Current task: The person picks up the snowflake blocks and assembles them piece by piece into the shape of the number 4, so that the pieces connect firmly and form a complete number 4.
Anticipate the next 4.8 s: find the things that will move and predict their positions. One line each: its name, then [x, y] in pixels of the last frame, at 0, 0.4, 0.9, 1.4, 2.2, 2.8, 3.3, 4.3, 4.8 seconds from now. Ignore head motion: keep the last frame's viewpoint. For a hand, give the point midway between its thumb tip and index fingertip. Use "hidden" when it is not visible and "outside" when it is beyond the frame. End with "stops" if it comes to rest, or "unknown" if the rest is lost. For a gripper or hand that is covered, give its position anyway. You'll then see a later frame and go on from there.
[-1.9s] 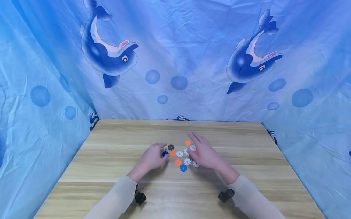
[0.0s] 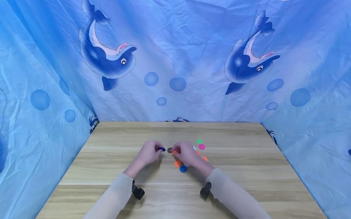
dark blue snowflake block: [162, 149] [167, 139] [173, 137] [174, 138] [171, 133] [170, 136] [170, 137] [170, 140] [172, 141]
orange snowflake block: [175, 152] [178, 137] [179, 136] [179, 139] [178, 134] [177, 137] [177, 138] [178, 141] [180, 142]
left hand: [160, 152] [164, 140] [171, 138] [173, 139] [169, 136] [169, 138] [169, 140] [170, 143] [172, 144]
right hand: [170, 154] [175, 139] [177, 138] [179, 143] [188, 136] [203, 150] [206, 153] [203, 159] [199, 161]

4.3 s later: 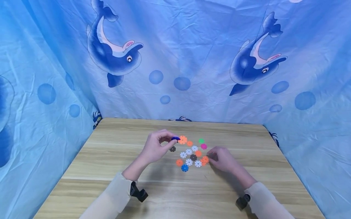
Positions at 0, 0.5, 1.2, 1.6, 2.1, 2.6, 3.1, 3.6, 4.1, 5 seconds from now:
dark blue snowflake block: [175, 139] [177, 140] [179, 139] [179, 138] [180, 139] [181, 139] [182, 141] [183, 140] [179, 137] [180, 139]
orange snowflake block: [183, 140] [184, 141] [186, 141] [186, 140] [188, 140] [189, 141] [189, 142] [190, 140] [186, 138] [186, 140]
orange snowflake block: [206, 159] [205, 160] [210, 152] [206, 142] [199, 139] [197, 140] [197, 141] [197, 138] [194, 137] [194, 140]
left hand: [174, 141] [176, 143] [178, 142] [178, 142] [180, 142] [181, 142] [181, 143] [183, 142] [179, 140] [178, 142]
right hand: [206, 159] [201, 161] [205, 154] [201, 144] [195, 141] [193, 143] [193, 144] [193, 141] [194, 147] [194, 164]

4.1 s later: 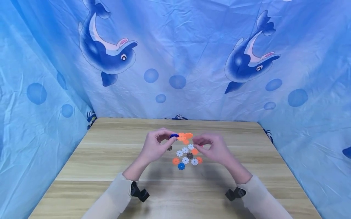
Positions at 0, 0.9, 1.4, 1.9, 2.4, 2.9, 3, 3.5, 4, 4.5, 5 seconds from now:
white snowflake block: [195, 162] [195, 162] [194, 163] [194, 157] [199, 143] [198, 138] [198, 137] [200, 135] [197, 138] stops
right hand: [190, 145] [190, 163] [190, 165] [191, 157] [194, 143] [195, 137] [195, 137] [198, 137] [196, 142] [196, 144] [195, 145]

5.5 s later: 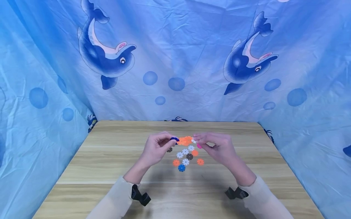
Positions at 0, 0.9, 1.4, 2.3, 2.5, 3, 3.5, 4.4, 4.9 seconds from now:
dark blue snowflake block: [175, 139] [174, 143] [167, 142] stops
orange snowflake block: [182, 141] [180, 143] [173, 143] [172, 141] [174, 141] stops
orange snowflake block: [189, 139] [188, 142] [180, 140] stops
white snowflake block: [194, 141] [193, 143] [188, 142] [186, 140] [188, 141] stops
orange snowflake block: [201, 162] [201, 162] [201, 162] [201, 162] [200, 161] [202, 162] [198, 143] [196, 139] [196, 139]
left hand: [174, 142] [183, 145] [179, 143] stops
right hand: [193, 144] [193, 147] [194, 142] [194, 163] [195, 164] [196, 165] [195, 143] stops

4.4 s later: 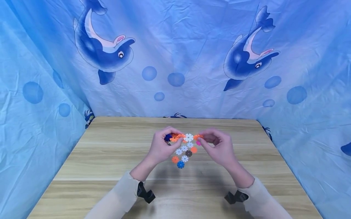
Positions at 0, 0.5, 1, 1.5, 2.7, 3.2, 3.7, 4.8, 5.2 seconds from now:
white snowflake block: [190, 145] [190, 145] [190, 145] [190, 145] [190, 145] [190, 145] [191, 145] [202, 134] [199, 135]
right hand: [196, 138] [196, 138] [195, 140] [197, 140] [194, 140] [189, 145] [186, 146] [195, 136] [199, 138]

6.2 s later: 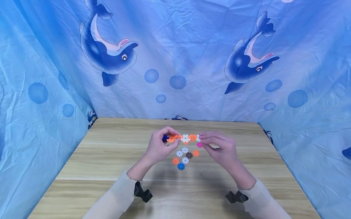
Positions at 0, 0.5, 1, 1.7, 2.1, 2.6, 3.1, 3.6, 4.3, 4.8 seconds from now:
orange snowflake block: [196, 153] [196, 153] [196, 153] [196, 153] [197, 153] [198, 155] [203, 149] [206, 136] stops
right hand: [197, 142] [198, 138] [200, 139] [194, 151] [192, 157] [194, 157] [198, 152] [203, 138] [205, 135] [204, 138]

